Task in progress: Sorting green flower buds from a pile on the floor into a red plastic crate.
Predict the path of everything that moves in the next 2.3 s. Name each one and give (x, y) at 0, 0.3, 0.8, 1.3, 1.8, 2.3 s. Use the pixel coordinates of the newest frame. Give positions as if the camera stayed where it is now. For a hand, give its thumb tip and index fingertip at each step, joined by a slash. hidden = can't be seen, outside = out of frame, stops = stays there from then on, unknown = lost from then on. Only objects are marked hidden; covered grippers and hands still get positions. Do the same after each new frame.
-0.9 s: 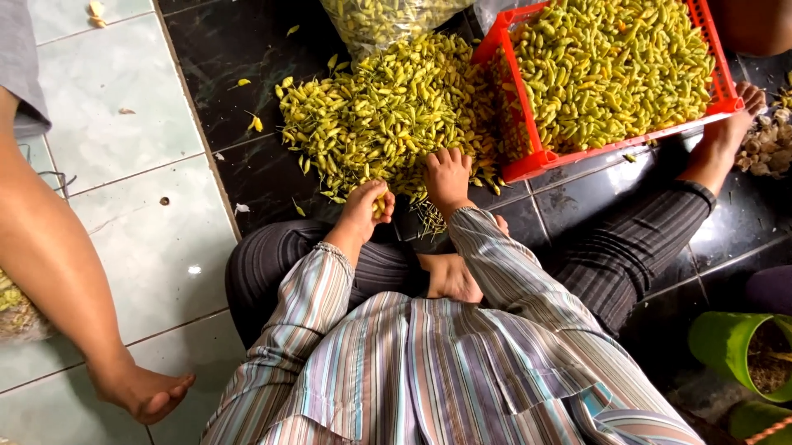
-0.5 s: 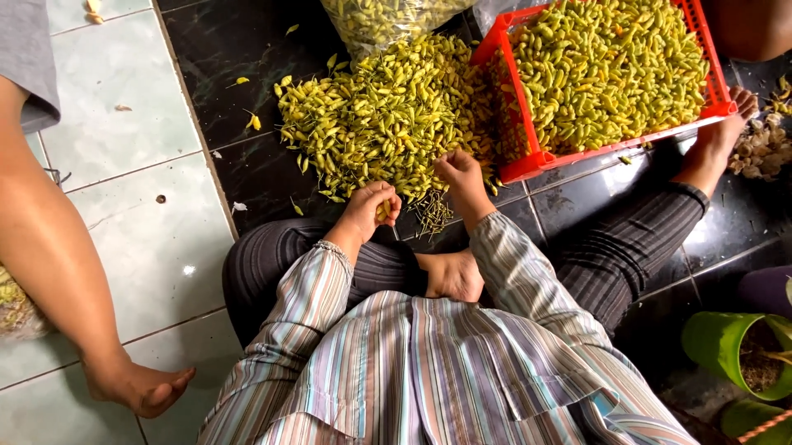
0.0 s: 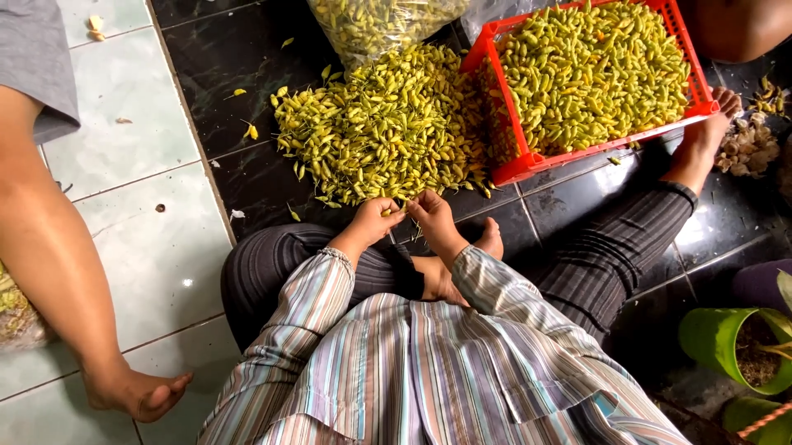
green bud with stem: hidden hidden hidden (421, 180) (399, 196) hidden
left hand: (402, 215)/(400, 216) (401, 215)/(401, 216) (395, 200)/(393, 209) (396, 202)/(398, 205) (401, 206)/(399, 207) (399, 212)/(396, 217)
right hand: (409, 202)/(412, 207) (410, 200)/(413, 207) (419, 189)/(423, 185) (419, 183)/(422, 178) (398, 203)/(400, 204) (411, 210)/(417, 207)

